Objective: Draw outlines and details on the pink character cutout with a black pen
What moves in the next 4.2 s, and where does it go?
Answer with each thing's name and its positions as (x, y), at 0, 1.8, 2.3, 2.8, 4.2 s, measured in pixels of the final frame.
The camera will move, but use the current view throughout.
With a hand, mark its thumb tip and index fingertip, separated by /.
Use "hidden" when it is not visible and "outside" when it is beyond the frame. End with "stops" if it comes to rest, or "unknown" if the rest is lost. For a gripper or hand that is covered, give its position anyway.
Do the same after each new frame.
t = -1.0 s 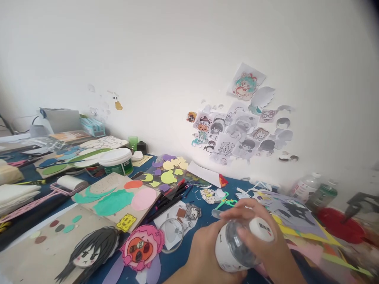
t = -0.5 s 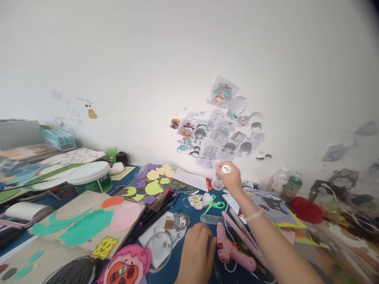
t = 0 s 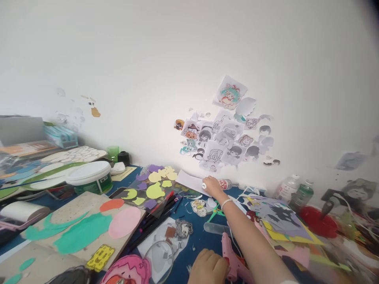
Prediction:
pink character cutout: (126, 275) (131, 278) hidden hidden outside
left hand: (229, 270)/(225, 264) (114, 267)/(115, 272) unknown
right hand: (200, 186)/(202, 182) outside outside/(196, 283) outside outside

